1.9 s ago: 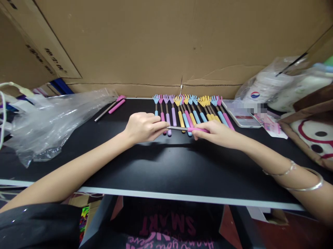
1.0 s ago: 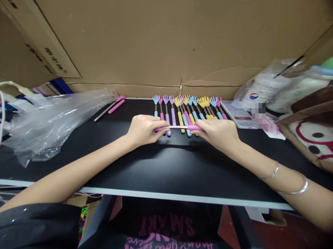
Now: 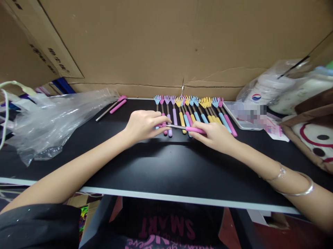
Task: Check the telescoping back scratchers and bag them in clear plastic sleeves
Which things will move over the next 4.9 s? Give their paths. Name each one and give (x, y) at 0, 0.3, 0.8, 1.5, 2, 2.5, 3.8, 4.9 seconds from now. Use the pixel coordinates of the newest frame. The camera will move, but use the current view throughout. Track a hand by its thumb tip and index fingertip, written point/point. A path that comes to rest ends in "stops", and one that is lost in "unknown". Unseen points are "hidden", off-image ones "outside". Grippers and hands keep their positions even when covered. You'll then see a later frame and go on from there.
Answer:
pink telescoping back scratcher: (182, 128) (184, 120) (183, 121) (184, 124) (183, 122) (184, 122) (181, 139) (181, 139)
left hand: (170, 126)/(167, 121) (166, 119)/(165, 116) (166, 120)/(161, 120) (167, 122)/(160, 123) (167, 121)/(160, 122) (167, 121)/(161, 122) (161, 137)/(155, 136) (161, 137)/(156, 134)
right hand: (189, 132)/(191, 134) (197, 126)/(200, 124) (198, 124)/(207, 121) (200, 124)/(208, 125) (195, 127)/(210, 124) (195, 126)/(208, 123) (198, 142)/(204, 141) (198, 143)/(201, 142)

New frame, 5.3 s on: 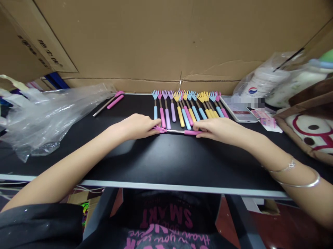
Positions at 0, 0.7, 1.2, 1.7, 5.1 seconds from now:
pink telescoping back scratcher: (180, 131) (180, 131) (182, 127) (186, 117) (185, 122)
left hand: (159, 131)/(154, 127) (160, 130)/(155, 127) (167, 125)/(160, 123) (154, 116)/(144, 120) (168, 121)/(164, 125)
right hand: (196, 134)/(201, 135) (197, 135)/(201, 135) (197, 131)/(198, 131) (214, 122)/(218, 127) (198, 122)/(199, 125)

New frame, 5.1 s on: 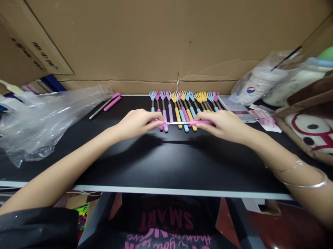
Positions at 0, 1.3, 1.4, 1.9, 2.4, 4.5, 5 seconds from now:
pink telescoping back scratcher: (182, 123) (183, 120) (183, 120) (184, 109) (183, 108) (186, 107) (183, 121)
left hand: (165, 123)/(160, 126) (165, 121)/(160, 126) (166, 122)/(162, 126) (146, 108)/(142, 112) (151, 109)/(148, 112) (145, 105)/(143, 109) (164, 120)/(161, 124)
right hand: (194, 123)/(196, 126) (199, 120)/(202, 120) (197, 121)/(200, 121) (215, 115)/(218, 120) (208, 114)/(208, 117) unknown

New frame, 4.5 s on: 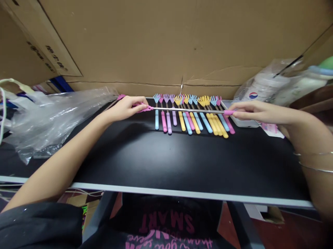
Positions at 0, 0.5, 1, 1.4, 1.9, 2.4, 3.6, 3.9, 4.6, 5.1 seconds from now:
pink telescoping back scratcher: (190, 110) (187, 124) (185, 128) (183, 126) (174, 128) (157, 137) (149, 111) stops
pink claw with metal shaft: (111, 105) (111, 105) (111, 105) (111, 105) (111, 105) (111, 105) (111, 105) (107, 101) (137, 95) (178, 107)
pink handle grip: (117, 104) (117, 104) (117, 104) (117, 104) (117, 104) (117, 104) (117, 104) (116, 102) (142, 95) (191, 111)
left hand: (150, 107)/(148, 111) (168, 122)/(165, 126) (167, 130)/(165, 129) (159, 122)/(161, 121) (151, 108)/(148, 107) (149, 111)/(147, 113) (121, 102)/(115, 99) (120, 105)/(115, 99) (145, 101)/(143, 97) (186, 112)/(186, 112)

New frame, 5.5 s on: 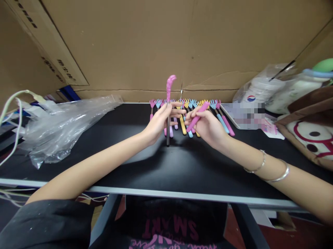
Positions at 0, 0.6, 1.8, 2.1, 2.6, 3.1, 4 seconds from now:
pink claw with metal shaft: (169, 111) (167, 111) (164, 125) (161, 124) (161, 125) (161, 128) (157, 126)
pink handle grip: (198, 117) (188, 130) (207, 119) (205, 125) (204, 127) (203, 127) (202, 135)
left hand: (173, 102)/(181, 106) (166, 101)/(177, 107) (173, 125)/(170, 123) (169, 124)/(166, 123) (169, 125)/(166, 124) (170, 128)/(170, 132) (170, 127)/(173, 124)
right hand: (193, 114)/(193, 115) (174, 133)/(172, 130) (202, 119)/(198, 118) (196, 125)/(197, 124) (194, 127)/(195, 124) (195, 127)/(194, 123) (193, 138)/(190, 139)

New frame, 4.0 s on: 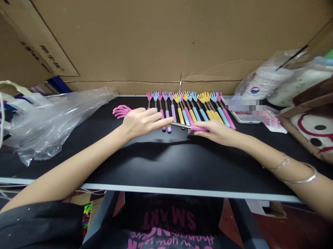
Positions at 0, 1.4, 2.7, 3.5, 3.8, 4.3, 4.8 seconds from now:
pink claw with metal shaft: (153, 119) (157, 119) (155, 121) (163, 128) (160, 123) (155, 123) (160, 122)
left hand: (168, 121)/(171, 118) (170, 121)/(168, 119) (172, 124)/(160, 123) (172, 130)/(166, 136) (171, 126)/(165, 127) (172, 127)/(162, 125) (169, 124)/(166, 121)
right hand: (193, 133)/(189, 133) (193, 125)/(198, 126) (193, 126)/(197, 131) (194, 126)/(197, 123) (194, 123)/(197, 122) (192, 130)/(195, 141) (194, 124)/(199, 125)

